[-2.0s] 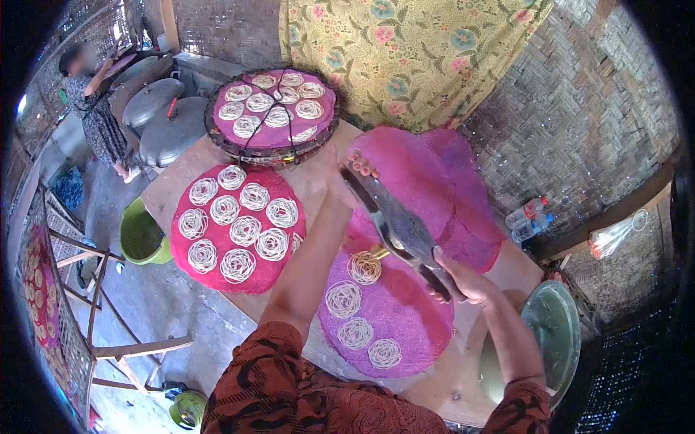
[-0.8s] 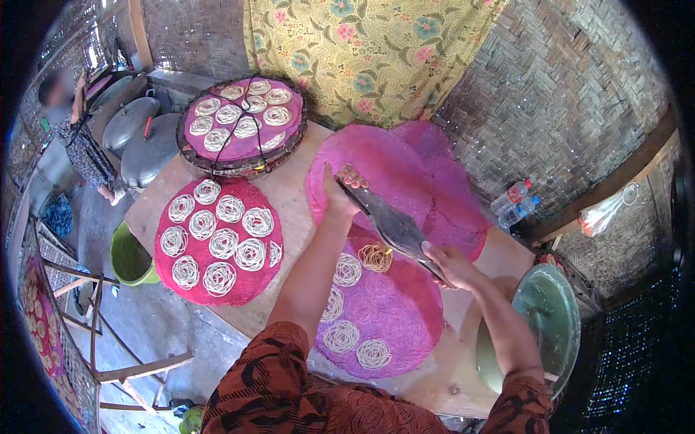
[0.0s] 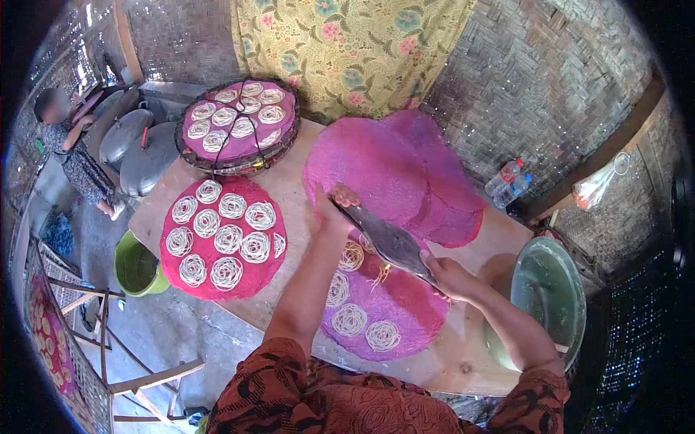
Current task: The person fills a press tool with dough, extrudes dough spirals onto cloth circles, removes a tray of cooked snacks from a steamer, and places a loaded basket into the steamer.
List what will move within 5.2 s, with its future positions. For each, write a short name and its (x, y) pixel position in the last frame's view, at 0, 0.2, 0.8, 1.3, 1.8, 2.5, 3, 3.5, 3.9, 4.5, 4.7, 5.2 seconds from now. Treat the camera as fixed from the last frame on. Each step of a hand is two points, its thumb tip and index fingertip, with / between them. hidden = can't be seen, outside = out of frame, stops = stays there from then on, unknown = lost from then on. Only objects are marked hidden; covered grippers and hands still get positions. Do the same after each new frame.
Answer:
wooden press handle with brass barrel: (382, 252) (381, 255) (388, 259) (369, 256) (346, 359) (460, 376) (475, 332) (601, 368) (577, 290) (629, 278) (616, 308) (610, 278)
wooden press handle with white plunger: (395, 245) (394, 249) (400, 255) (380, 250) (365, 366) (561, 411) (582, 373) (596, 350) (573, 315) (607, 298) (621, 290) (580, 317)
wooden dough spatula: hidden hidden hidden (544, 342) (544, 342) (544, 342) (541, 346) (537, 350) (535, 353) (597, 348) (608, 322) (623, 318)
left hand: (318, 180)/(333, 194) (316, 178)/(330, 195) (321, 188)/(336, 204) (293, 171)/(312, 189) (388, 379)/(396, 361) (445, 404)/(461, 385) (492, 349)/(490, 321) (607, 354)/(611, 335) (580, 299)/(586, 292) (625, 282)/(637, 266) (611, 314)/(626, 296) (609, 287)/(610, 280)
right hand: (423, 255)/(430, 286) (429, 263)/(435, 298) (435, 267)/(443, 299) (414, 259)/(410, 287) (422, 362)/(427, 354) (555, 390)/(598, 370) (625, 361)/(629, 356) (563, 359)/(566, 348) (558, 364)/(555, 360) (616, 373)/(612, 366) (620, 357)/(615, 350) (624, 362)/(639, 346)

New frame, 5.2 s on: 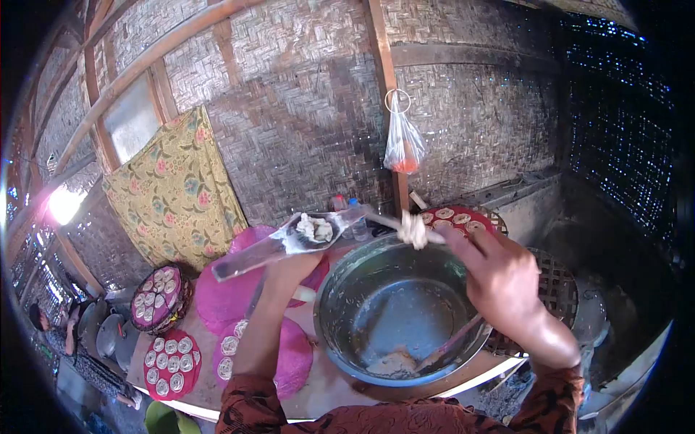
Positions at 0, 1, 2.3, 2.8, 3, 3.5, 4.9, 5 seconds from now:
wooden press handle with brass barrel: (313, 231) (368, 250) (280, 338) (243, 368) (239, 373) (234, 339) (241, 339) (231, 334)
wooden press handle with white plunger: (285, 291) (271, 250) (337, 298) (252, 348) (266, 356) (241, 323) (248, 330) (237, 324)
wooden dough spatula: (410, 229) (409, 252) (442, 331) stops
left hand: (327, 236)/(326, 229) (357, 241)/(354, 225) (294, 348)/(293, 338) (251, 381)/(257, 366) (229, 390)/(242, 368) (208, 290)/(221, 288) (215, 296)/(222, 299) (202, 286)/(209, 292)
right hand: (475, 262)/(450, 225) (449, 273)/(429, 249) (348, 326)/(346, 321) (259, 374)/(275, 351) (269, 385)/(278, 398) (248, 329)/(254, 360) (261, 346)/(271, 361) (258, 343)/(268, 357)

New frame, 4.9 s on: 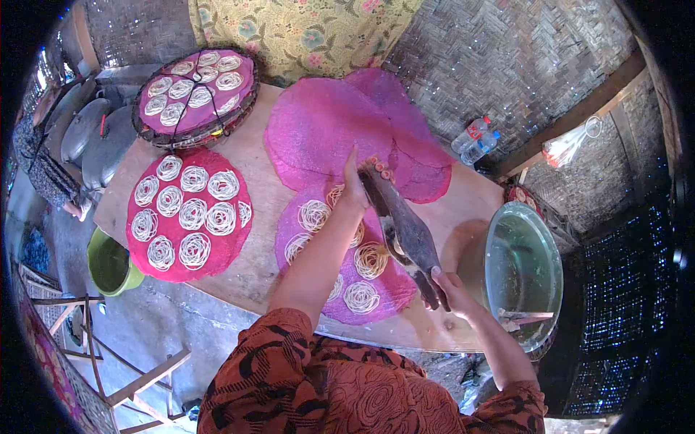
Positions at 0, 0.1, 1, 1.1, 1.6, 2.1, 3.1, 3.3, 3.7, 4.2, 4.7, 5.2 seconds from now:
wooden press handle with brass barrel: (391, 241) (398, 236) (425, 270) (417, 266) (412, 261) (418, 234) (405, 236) (428, 227) (389, 311) (509, 289) (522, 231) (568, 233)
wooden press handle with white plunger: (414, 235) (421, 230) (445, 262) (441, 260) (431, 255) (437, 226) (416, 226) (450, 214) (409, 321) (573, 365) (607, 293) (557, 269)
left hand: (352, 146)/(370, 159) (362, 129)/(379, 150) (390, 166)/(406, 185) (382, 160)/(403, 178) (385, 158)/(397, 181) (380, 139)/(392, 156) (350, 151)/(360, 170) (357, 116)/(387, 128) (410, 369)/(418, 344) (491, 350)/(499, 334) (534, 250)/(536, 236) (569, 250)/(573, 240)
right hand: (435, 270)/(424, 287) (443, 270)/(428, 282) (472, 291)/(455, 319) (466, 293)/(448, 319) (453, 287)/(435, 308) (467, 248)/(455, 279) (444, 241)/(444, 271) (486, 232)/(468, 272) (464, 311)/(470, 316) (538, 387)/(599, 344) (644, 295)/(648, 293) (530, 324)/(527, 321)

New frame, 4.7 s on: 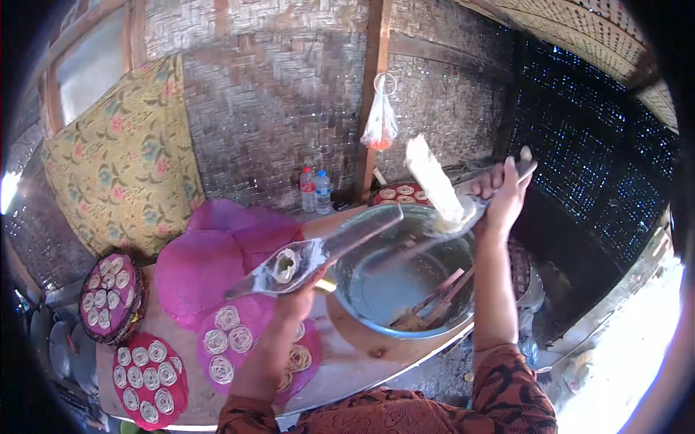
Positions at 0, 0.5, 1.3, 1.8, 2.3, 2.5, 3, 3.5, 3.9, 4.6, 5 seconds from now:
wooden press handle with brass barrel: (287, 266) (373, 212) (391, 222) (406, 201) (453, 200) (453, 213) (442, 220) (452, 183) (434, 180) (261, 219) (267, 304)
wooden press handle with white plunger: (454, 217) (392, 247) (409, 249) (424, 233) (381, 182) (380, 216) (366, 228) (392, 225) (369, 222) (371, 290) (379, 279)
wooden dough spatula: (437, 293) (433, 305) (424, 310) (463, 292) (476, 205) (462, 213) (455, 213) (434, 163) (438, 208) (458, 288) (458, 288)
left hand: (314, 269)/(315, 254) (391, 220)/(387, 209) (410, 232)/(396, 217) (421, 213)/(416, 192) (457, 188)/(457, 174) (455, 215)/(451, 194) (442, 221)/(433, 194) (460, 192)/(452, 167) (434, 176)/(425, 159) (262, 200)/(272, 198) (276, 294)/(267, 284)
right hand: (511, 161)/(522, 149) (437, 301)/(435, 299) (443, 297)/(429, 298) (503, 263)/(486, 265) (524, 215)/(515, 207) (504, 229)/(498, 214) (510, 232)/(501, 217) (487, 224)/(492, 198) (487, 237)/(488, 213) (432, 292)/(400, 299) (406, 277)/(373, 313)

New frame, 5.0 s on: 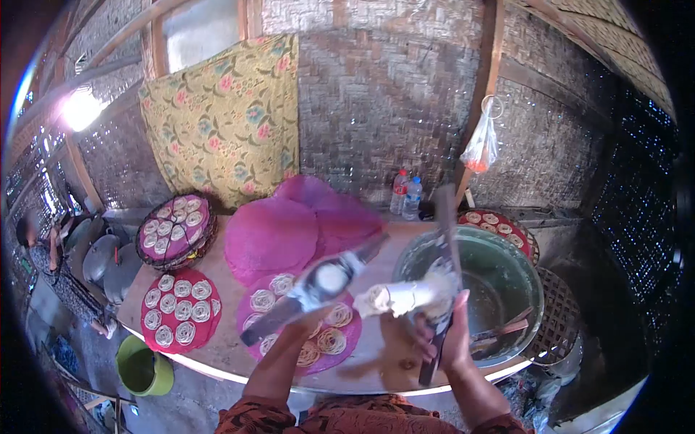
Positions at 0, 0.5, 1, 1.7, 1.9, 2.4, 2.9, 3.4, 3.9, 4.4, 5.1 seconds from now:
wooden press handle with brass barrel: (329, 279) (317, 337) (343, 335) (342, 281) (329, 276) (332, 280) (323, 255) (395, 273) (380, 272) (378, 276) (375, 275)
wooden press handle with white plunger: (440, 289) (353, 315) (382, 309) (352, 263) (341, 256) (343, 265) (340, 248) (380, 272) (366, 276) (365, 281) (362, 280)
left hand: (341, 273)/(335, 261) (300, 352)/(309, 334) (282, 326)/(300, 295) (271, 227)/(282, 225) (255, 212)/(265, 214) (253, 213)/(263, 218) (238, 193)/(252, 196) (232, 316)/(233, 310) (230, 350)/(222, 340) (232, 352)/(219, 337) (250, 397)/(234, 378)
right hand: (465, 295)/(422, 319) (316, 348)/(323, 290) (368, 324)/(341, 354) (323, 248)/(329, 278) (315, 245)/(321, 275) (318, 258)/(324, 284) (312, 267)/(324, 263) (352, 296)/(379, 283) (342, 312)/(355, 299) (350, 349)/(353, 346) (356, 354)/(358, 349)

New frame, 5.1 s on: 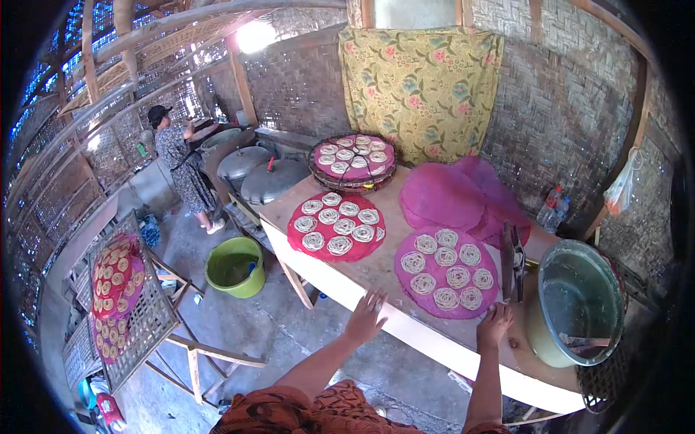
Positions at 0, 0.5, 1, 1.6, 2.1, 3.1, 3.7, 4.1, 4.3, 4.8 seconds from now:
large metal lid with red handle: (274, 179) (274, 179) (274, 179) (274, 179) (274, 179) (262, 141) (259, 113) (300, 84) (353, 85) (450, 132)
left hand: (387, 317)/(386, 294) (264, 381)/(262, 380) (274, 316)/(273, 320) (248, 294)/(250, 297) (262, 169)/(261, 168) (256, 120)/(256, 125) (247, 103)/(248, 107) (275, 76)/(277, 80) (320, 65)/(325, 73) (427, 102)/(432, 108)
right hand: (494, 310)/(497, 307) (479, 315)/(492, 304) (345, 269)/(345, 264) (342, 247)/(346, 247) (356, 263)/(366, 264) (286, 332)/(287, 337) (276, 327)/(278, 330) (280, 334)/(279, 336) (279, 363)/(277, 364) (320, 387)/(318, 389)

